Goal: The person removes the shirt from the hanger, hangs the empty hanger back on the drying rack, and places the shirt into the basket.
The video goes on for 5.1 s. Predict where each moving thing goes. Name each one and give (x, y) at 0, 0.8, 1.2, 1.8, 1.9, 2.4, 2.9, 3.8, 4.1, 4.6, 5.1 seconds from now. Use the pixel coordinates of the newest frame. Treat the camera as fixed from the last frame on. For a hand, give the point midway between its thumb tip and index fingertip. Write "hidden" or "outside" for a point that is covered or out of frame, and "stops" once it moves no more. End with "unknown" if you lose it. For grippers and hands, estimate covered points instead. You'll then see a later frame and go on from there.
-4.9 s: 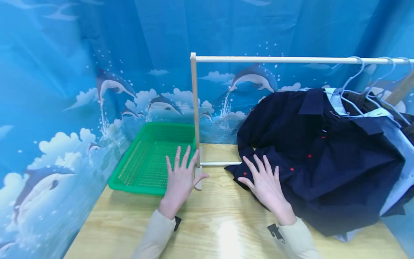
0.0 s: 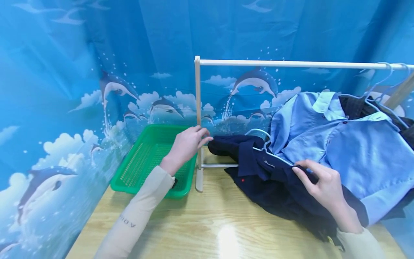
navy shirt with red buttons: (285, 181) (276, 182) (266, 183) (248, 183) (245, 183) (244, 180) (249, 181) stops
light blue wire hanger: (265, 153) (263, 152) (254, 149) (236, 146) (234, 145) (235, 141) (240, 142) (240, 142) (239, 142) (238, 143) (236, 145)
left hand: (210, 138) (212, 152) (204, 152) (185, 150) (184, 150) (182, 152) (185, 154) (185, 155) (188, 154) stops
right hand: (295, 168) (291, 162) (284, 158) (271, 164) (272, 160) (275, 153) (282, 154) (282, 155) (280, 156) (277, 157) (273, 156)

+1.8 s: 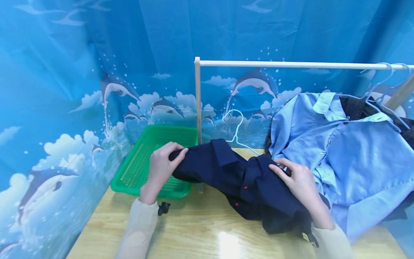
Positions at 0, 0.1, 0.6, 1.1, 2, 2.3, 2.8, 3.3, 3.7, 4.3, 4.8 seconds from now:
light blue wire hanger: (236, 147) (234, 145) (235, 142) (240, 143) (241, 142) (239, 143) (239, 144) (236, 145) (234, 146) (230, 149) (226, 152)
left hand: (185, 151) (184, 151) (182, 152) (185, 155) (185, 155) (188, 154) (189, 154) (190, 155) (192, 156) (195, 157) (199, 158)
right hand: (271, 165) (272, 161) (275, 154) (283, 155) (282, 156) (280, 156) (278, 157) (274, 157) (272, 158) (268, 160) (263, 161)

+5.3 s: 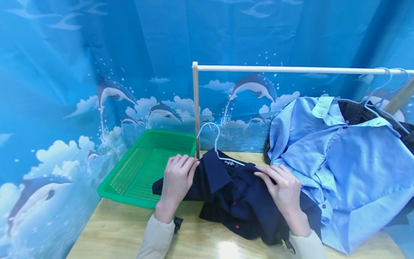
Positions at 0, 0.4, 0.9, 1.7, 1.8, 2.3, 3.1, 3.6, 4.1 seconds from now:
light blue wire hanger: (218, 160) (218, 160) (210, 154) (226, 164) (226, 164) (220, 160) (221, 161) (226, 166) (238, 161)
left hand: (198, 162) (198, 162) (190, 158) (204, 165) (204, 166) (199, 163) (201, 163) (204, 167) (200, 164)
right hand: (255, 170) (264, 167) (286, 163) (264, 167) (265, 168) (282, 165) (264, 167) (261, 175) (276, 172)

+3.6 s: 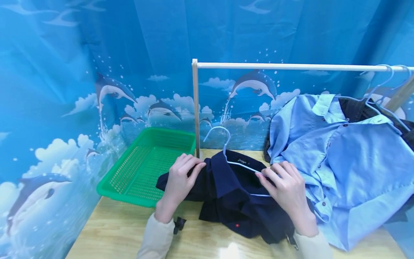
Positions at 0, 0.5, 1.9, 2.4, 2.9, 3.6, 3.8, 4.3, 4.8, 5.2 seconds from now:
light blue wire hanger: (226, 164) (238, 160) (283, 144) (273, 138) (277, 117) (272, 105) (267, 109) (265, 109) (265, 108) (263, 106)
left hand: (204, 165) (200, 163) (181, 155) (185, 157) (188, 158) (189, 158) (189, 159) (193, 160) (205, 164) (206, 163)
right hand: (261, 174) (276, 170) (324, 161) (312, 152) (318, 132) (306, 117) (301, 122) (299, 126) (304, 131) (295, 152)

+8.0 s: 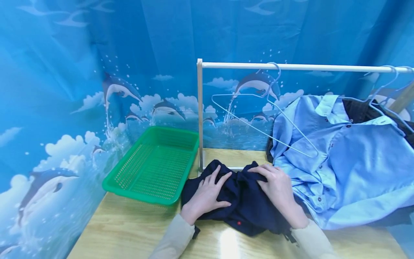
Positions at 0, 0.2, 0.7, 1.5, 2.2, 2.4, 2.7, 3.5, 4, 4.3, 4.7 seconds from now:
navy shirt with red buttons: (241, 199) (236, 199) (234, 199) (233, 197) (231, 198) (231, 197) (232, 193) (225, 172) (179, 145) (157, 142) (159, 171)
right hand: (252, 176) (238, 189) (243, 207) (238, 196) (240, 194) (241, 192) (241, 188) (235, 162) (192, 135) (167, 136) (164, 165)

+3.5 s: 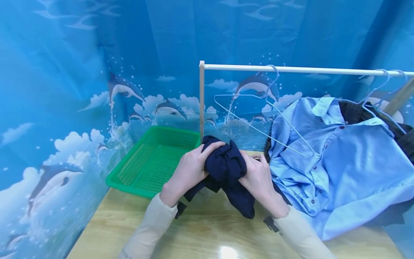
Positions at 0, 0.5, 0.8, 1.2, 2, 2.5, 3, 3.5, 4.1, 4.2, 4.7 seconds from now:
navy shirt with red buttons: (225, 168) (182, 142) (160, 139) (161, 168) (168, 170) (170, 171) (165, 164) (158, 169) stops
left hand: (219, 155) (177, 125) (153, 125) (152, 160) (144, 158) (154, 170) (155, 173) (146, 158) (158, 168) (157, 166) (173, 160)
right hand: (235, 159) (194, 133) (170, 134) (166, 162) (207, 193) (214, 204) (191, 150) (161, 178) (159, 185) (160, 183) (190, 173)

